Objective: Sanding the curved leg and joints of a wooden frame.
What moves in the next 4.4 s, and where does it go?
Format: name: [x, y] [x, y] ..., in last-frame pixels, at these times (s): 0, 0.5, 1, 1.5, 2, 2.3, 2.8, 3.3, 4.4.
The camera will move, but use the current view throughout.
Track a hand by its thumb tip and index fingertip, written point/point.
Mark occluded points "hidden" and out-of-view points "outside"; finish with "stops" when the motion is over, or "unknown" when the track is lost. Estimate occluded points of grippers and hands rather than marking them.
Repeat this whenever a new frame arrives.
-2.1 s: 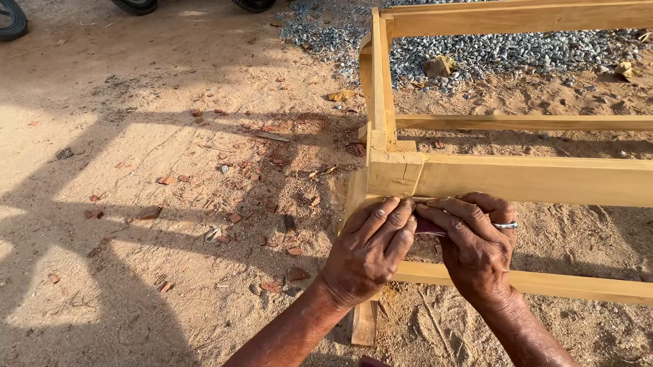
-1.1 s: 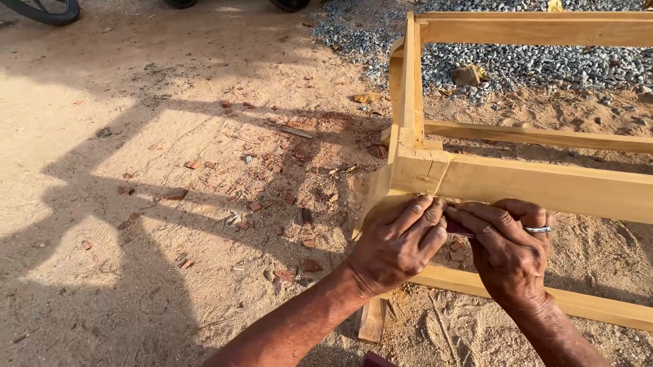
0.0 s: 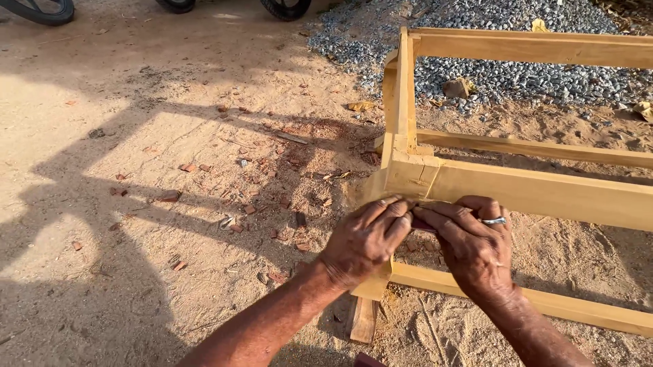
folded maroon sandpaper: [420, 222] [407, 223] [408, 228] [425, 223] [401, 222] [435, 223] [427, 226] [413, 233] [395, 227]
left hand: [399, 222]/[398, 215] [386, 221]/[382, 216] [388, 225]/[383, 221] [407, 222]/[404, 214] [383, 225]/[382, 217] [419, 222]/[416, 218] [408, 224]/[407, 218] [397, 234]/[395, 229] [377, 233]/[385, 218]
right hand: [438, 226]/[426, 210] [422, 226]/[411, 208] [419, 230]/[410, 212] [442, 222]/[430, 206] [413, 225]/[404, 207] [442, 225]/[431, 212] [429, 227]/[419, 210] [413, 238]/[405, 215] [412, 228]/[401, 211]

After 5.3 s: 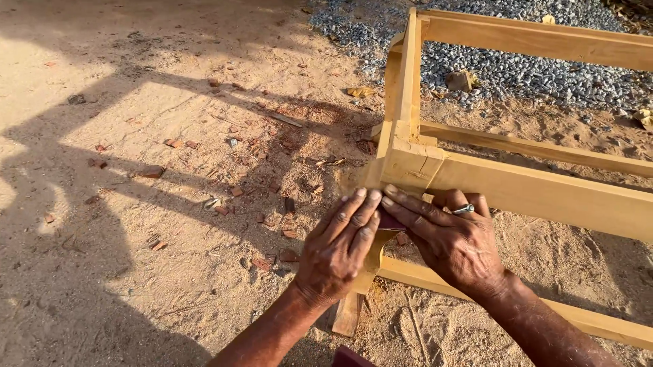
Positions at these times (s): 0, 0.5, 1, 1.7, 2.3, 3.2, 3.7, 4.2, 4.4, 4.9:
folded maroon sandpaper: [389, 219] [404, 228] [411, 230] [394, 224] [406, 230] [440, 315] [454, 321] [457, 325] [459, 325] [502, 230]
left hand: [371, 223]/[379, 207] [384, 235]/[393, 218] [385, 239]/[396, 221] [374, 229]/[382, 211] [379, 232]/[390, 214] [469, 240]/[414, 194] [457, 252]/[427, 209] [412, 248]/[423, 213] [403, 255]/[412, 221] [359, 267]/[334, 230]
right hand: [406, 231]/[389, 202] [412, 232]/[397, 206] [421, 236]/[404, 210] [408, 233]/[390, 209] [418, 236]/[403, 218] [455, 334]/[454, 325] [471, 337]/[474, 318] [466, 331]/[463, 315] [467, 327]/[460, 316] [501, 231]/[529, 202]

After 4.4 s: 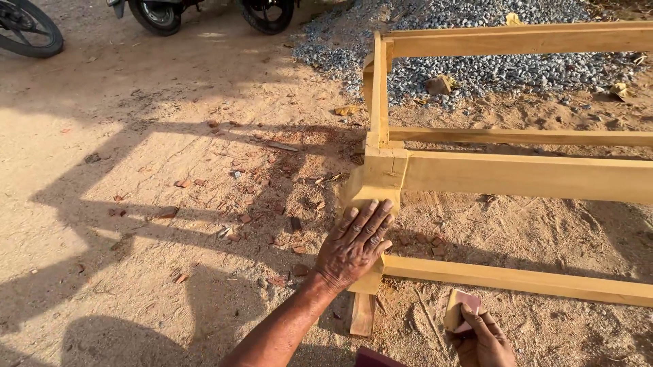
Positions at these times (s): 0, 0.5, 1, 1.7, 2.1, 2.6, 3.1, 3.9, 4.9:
folded maroon sandpaper: [462, 311] [458, 206] [419, 173] [409, 167] [403, 158] [397, 155] [395, 164] [404, 155] [404, 170]
left hand: [393, 246]/[393, 213] [353, 259]/[327, 228] [384, 169]/[370, 132] [389, 176]/[350, 115] [382, 166]/[339, 111] [374, 162]/[328, 116] [375, 170]/[332, 127] [380, 159]/[324, 115] [376, 169]/[334, 125]
right hand: [470, 311]/[463, 303] [457, 206]/[476, 179] [409, 177]/[426, 179] [394, 174]/[402, 163] [392, 163]/[401, 156] [389, 164]/[399, 156] [387, 166]/[396, 158] [391, 165]/[401, 161] [400, 168]/[411, 168]

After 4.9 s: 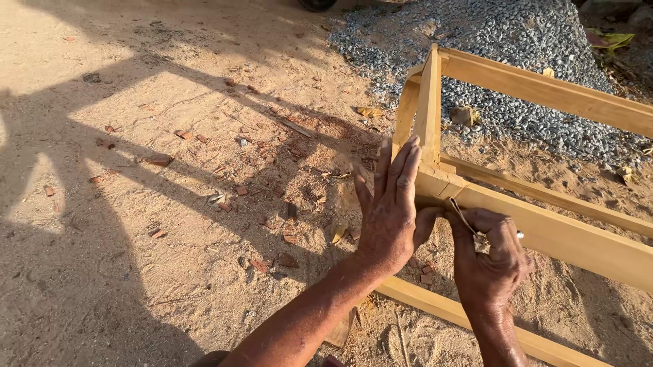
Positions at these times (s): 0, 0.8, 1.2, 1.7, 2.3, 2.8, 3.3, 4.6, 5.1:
folded maroon sandpaper: [461, 217] [464, 223] [462, 227] [462, 233] [479, 287] [478, 272] [449, 229] [433, 209] [444, 174]
left hand: [432, 207]/[414, 151] [444, 199]/[430, 144] [439, 205]/[425, 150] [441, 209]/[421, 150] [396, 253]/[364, 207] [446, 214]/[412, 150] [419, 211]/[407, 150] [414, 197]/[390, 138] [414, 195]/[418, 159]
right hand: [458, 214]/[471, 218] [454, 219]/[464, 220] [455, 223]/[466, 226] [455, 227]/[465, 229] [463, 285]/[491, 274] [472, 264]/[499, 243] [431, 218]/[448, 212] [433, 208]/[430, 196] [437, 189]/[442, 158]

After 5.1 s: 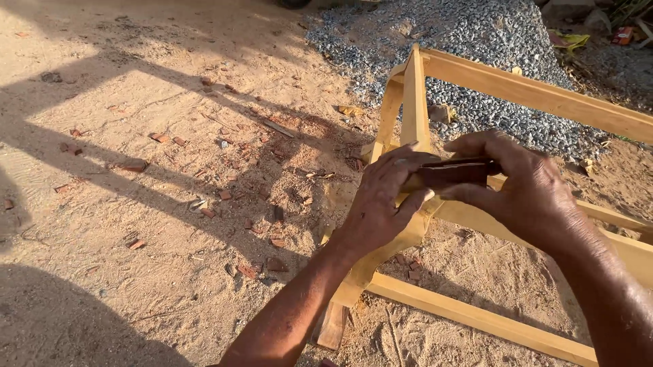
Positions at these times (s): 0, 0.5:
folded maroon sandpaper: [452, 173] [423, 198]
left hand: [422, 195]/[426, 159] [442, 196]/[434, 175]
right hand: [447, 188]/[450, 158] [431, 199]/[423, 185]

